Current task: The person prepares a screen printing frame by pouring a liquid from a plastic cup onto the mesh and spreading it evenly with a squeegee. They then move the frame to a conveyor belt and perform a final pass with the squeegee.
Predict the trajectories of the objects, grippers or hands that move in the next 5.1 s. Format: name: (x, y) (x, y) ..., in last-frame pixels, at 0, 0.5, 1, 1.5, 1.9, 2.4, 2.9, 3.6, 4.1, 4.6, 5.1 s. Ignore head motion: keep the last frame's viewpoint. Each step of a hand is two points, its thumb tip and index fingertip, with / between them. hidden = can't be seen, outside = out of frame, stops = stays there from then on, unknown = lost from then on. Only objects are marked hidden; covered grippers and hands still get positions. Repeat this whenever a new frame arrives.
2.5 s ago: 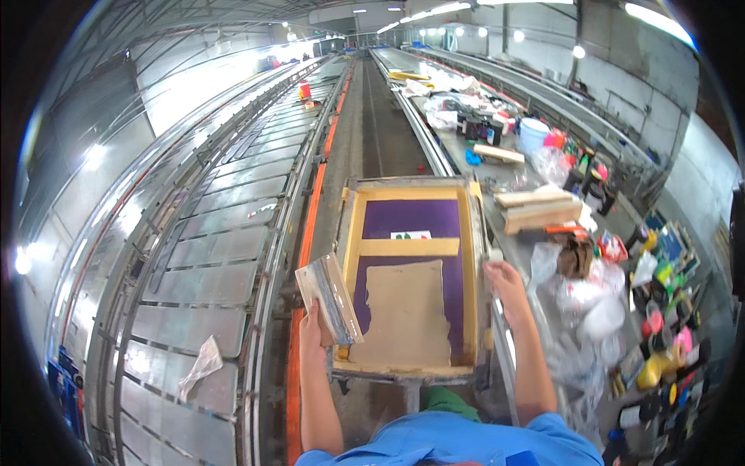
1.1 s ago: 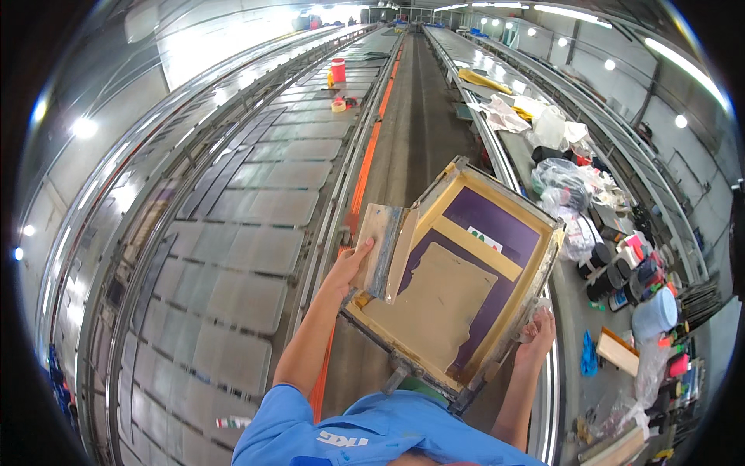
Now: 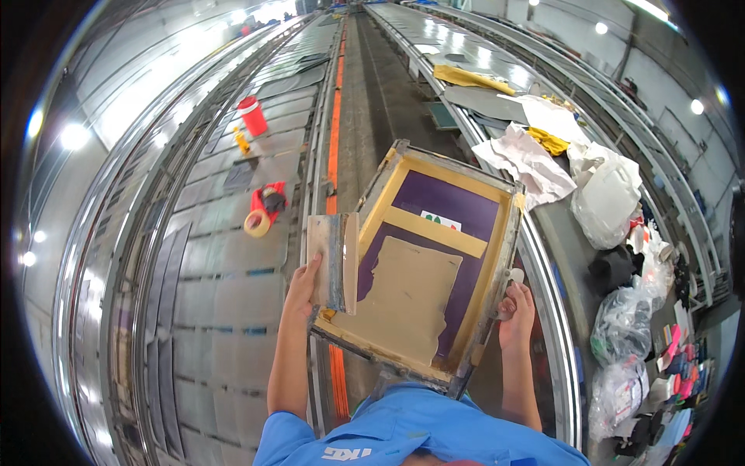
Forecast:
screen printing frame with purple mesh: (419, 263) (395, 140) (381, 83) (387, 63) (379, 54) (379, 41) (378, 35) (406, 29) (431, 40) (431, 45) (431, 50)
wooden squeegee: (333, 262) (326, 158) (333, 97) (349, 68) (346, 63) (351, 48) (350, 42) (387, 28) (422, 35) (422, 42) (423, 46)
left hand: (316, 255)/(328, 265) (318, 151)/(323, 163) (326, 91)/(330, 102) (345, 62)/(344, 73) (342, 57)/(343, 66) (348, 43)/(349, 50) (349, 37)/(348, 43) (384, 25)/(385, 30) (420, 32)/(422, 38) (421, 38)/(421, 44) (420, 45)/(423, 46)
right hand: (517, 285)/(515, 287) (460, 144)/(459, 146) (427, 83)/(427, 86) (422, 63)/(422, 65) (407, 51)/(407, 52) (402, 39)/(403, 40) (395, 30)/(395, 32) (418, 30)/(423, 32) (443, 46)/(445, 47) (441, 49)/(443, 50) (440, 51)/(443, 52)

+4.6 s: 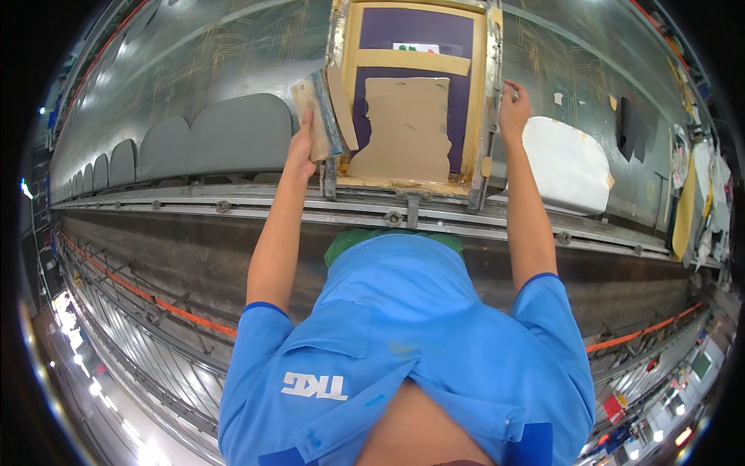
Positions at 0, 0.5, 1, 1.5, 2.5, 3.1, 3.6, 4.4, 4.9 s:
wooden squeegee: (324, 113) (400, 127) (397, 99) (403, 162) (400, 179) (403, 91) (404, 158) (403, 164) (405, 168)
left hand: (308, 111)/(322, 118) (387, 139)/(387, 122) (382, 111)/(390, 98) (385, 163)/(404, 151) (384, 183)/(403, 169) (387, 100)/(393, 88) (384, 160)/(406, 146) (387, 173)/(404, 161) (392, 184)/(409, 163)
right hand: (505, 89)/(506, 83) (488, 90)/(493, 83) (485, 94)/(490, 87) (486, 97)/(491, 91) (488, 96)/(494, 90) (488, 97)/(493, 90) (489, 98)/(494, 91) (494, 93)/(492, 90) (503, 86)/(499, 83)

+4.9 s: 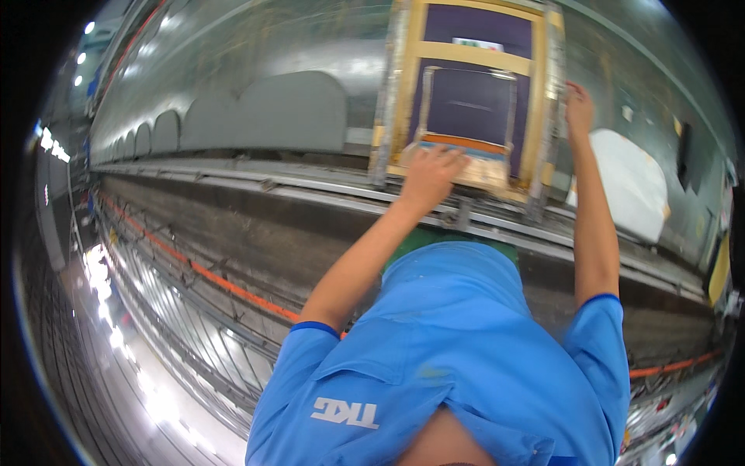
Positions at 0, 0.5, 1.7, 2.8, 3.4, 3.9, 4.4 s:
screen printing frame with purple mesh: (468, 89) (327, 77) (309, 85) (314, 86) (319, 84) (299, 80) (235, 92)
wooden squeegee: (461, 163) (324, 141) (303, 75) (300, 131) (312, 96) (298, 148) (234, 143)
left hand: (445, 178)/(466, 158) (313, 162)/(322, 134) (283, 85)/(298, 72) (287, 133)/(301, 124) (296, 101)/(312, 90) (283, 162)/(291, 141) (220, 155)/(229, 138)
right hand: (570, 87)/(565, 83) (427, 47)/(426, 44) (383, 57)/(386, 56) (390, 58)/(393, 56) (398, 57)/(400, 57) (387, 39)/(388, 38) (282, 65)/(284, 63)

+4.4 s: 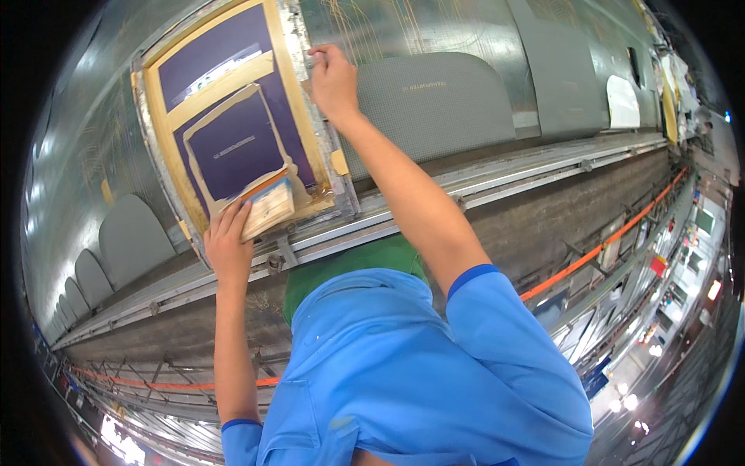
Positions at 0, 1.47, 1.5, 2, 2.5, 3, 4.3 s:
screen printing frame with purple mesh: (233, 122) (246, 124) (246, 123) (254, 117) (161, 166) (124, 207) (143, 190)
wooden squeegee: (256, 207) (253, 161) (248, 147) (274, 182) (199, 233) (160, 277) (143, 213)
left hand: (238, 237)/(245, 203) (236, 177)/(247, 151) (233, 164)/(243, 137) (261, 193)/(269, 172) (198, 251)/(191, 225) (158, 285)/(154, 269) (138, 225)/(140, 207)
right hand: (318, 55)/(314, 54) (336, 55)/(335, 52) (337, 54)/(335, 52) (347, 49)/(343, 48) (231, 78)/(231, 75) (160, 143)/(163, 137) (175, 131)/(180, 127)

